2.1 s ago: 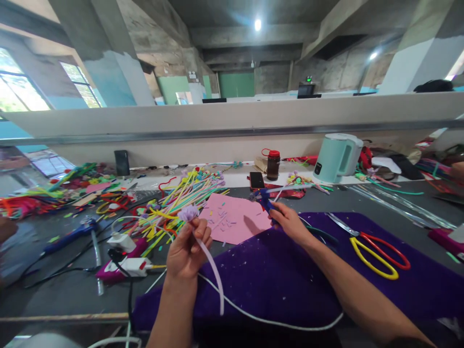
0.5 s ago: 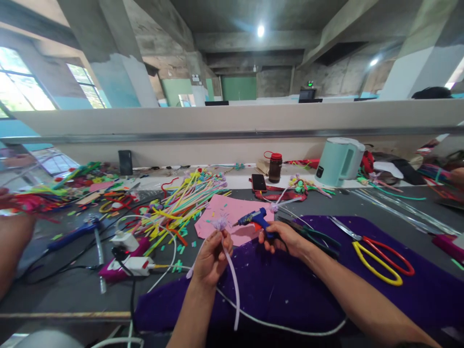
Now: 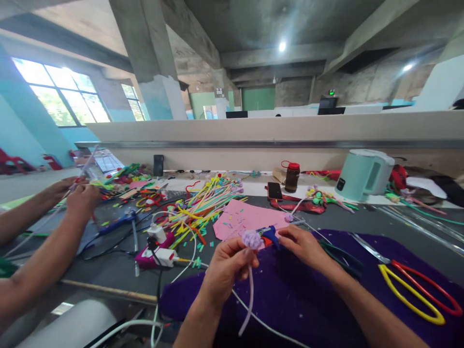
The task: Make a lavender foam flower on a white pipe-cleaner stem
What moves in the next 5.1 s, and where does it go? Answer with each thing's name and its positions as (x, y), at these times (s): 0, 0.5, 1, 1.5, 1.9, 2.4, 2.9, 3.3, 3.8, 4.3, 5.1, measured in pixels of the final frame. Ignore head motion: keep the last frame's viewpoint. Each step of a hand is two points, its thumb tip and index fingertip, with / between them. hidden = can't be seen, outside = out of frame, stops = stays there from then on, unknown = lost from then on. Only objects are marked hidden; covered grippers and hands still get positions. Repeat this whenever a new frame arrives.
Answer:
lavender foam flower on pipe-cleaner stem: (252, 240) (264, 310) (263, 316) (272, 312) (253, 300) (254, 292) (259, 293) (244, 289) (240, 290) (244, 314) (249, 296)
dark green-handled scissors: (330, 250) (330, 250) (330, 250) (330, 250) (330, 250) (330, 250) (326, 246) (331, 248) (327, 305) (274, 320) (268, 313)
left hand: (252, 249)/(254, 253) (253, 318)/(263, 320) (259, 322)/(265, 324) (267, 322)/(270, 329) (256, 311)/(259, 317) (256, 305)/(258, 311) (260, 304)/(263, 311) (247, 303)/(251, 308) (246, 308)/(252, 313) (249, 327)/(258, 322) (254, 311)/(262, 307)
right hand: (280, 242)/(277, 239) outside/(257, 290) outside/(250, 301) outside/(257, 302) (286, 304)/(276, 270) (346, 249)/(345, 244) (325, 254)/(327, 242) (333, 258)/(330, 249) (337, 333)/(310, 294) (288, 327)/(272, 302) outside/(283, 325)

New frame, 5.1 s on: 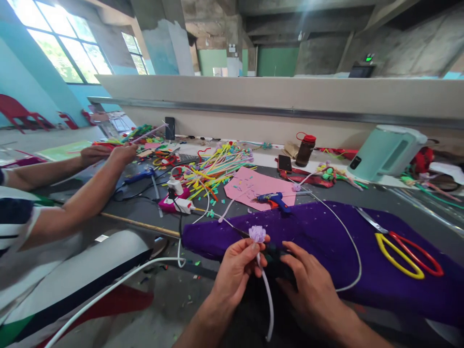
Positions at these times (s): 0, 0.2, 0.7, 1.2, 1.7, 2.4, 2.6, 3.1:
lavender foam flower on pipe-cleaner stem: (257, 235) (256, 235) (235, 238) (246, 244) (243, 245) stops
dark green-handled scissors: (270, 251) (269, 247) (255, 247) (310, 258) (296, 270) (294, 268) stops
left hand: (261, 245)/(267, 244) (259, 245)/(263, 243) (241, 249)/(242, 245) (248, 251)/(251, 256) (245, 252)/(246, 258) stops
right hand: (287, 277)/(281, 259) (285, 267)/(274, 258) (271, 260)/(265, 257) (315, 284)/(318, 290) (314, 303)/(314, 305) (311, 299)/(309, 299) stops

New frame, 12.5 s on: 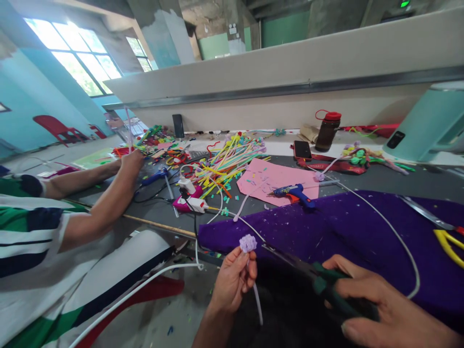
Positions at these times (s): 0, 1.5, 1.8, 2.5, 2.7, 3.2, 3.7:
lavender foam flower on pipe-cleaner stem: (248, 245) (255, 252) (254, 253) (251, 248) (252, 248) (254, 249) (255, 252)
left hand: (249, 252)/(253, 258) (251, 258)/(255, 267) (251, 259)/(255, 269) (251, 254)/(256, 260) (252, 254)/(257, 260) (254, 255)/(259, 261) (257, 258)/(259, 265)

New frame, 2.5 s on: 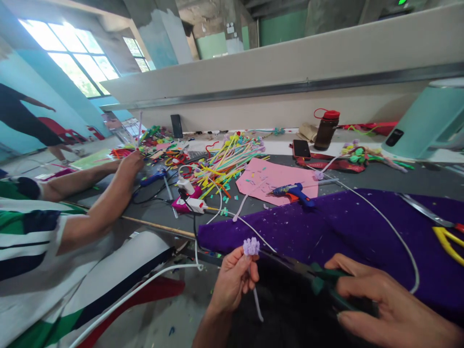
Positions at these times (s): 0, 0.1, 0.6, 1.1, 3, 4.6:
right hand: (344, 319)/(342, 315) (344, 319)/(340, 316) (344, 319)/(340, 315) (345, 320)/(343, 323) (356, 330)/(360, 330) (354, 326)/(353, 331)

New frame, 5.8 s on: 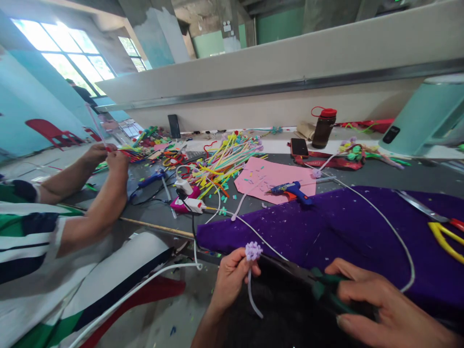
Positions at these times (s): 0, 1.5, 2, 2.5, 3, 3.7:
left hand: (251, 258)/(256, 267) (253, 255)/(256, 266) (251, 259)/(255, 259) (252, 258)/(255, 258) (251, 258)/(254, 257) (252, 259)/(256, 261)

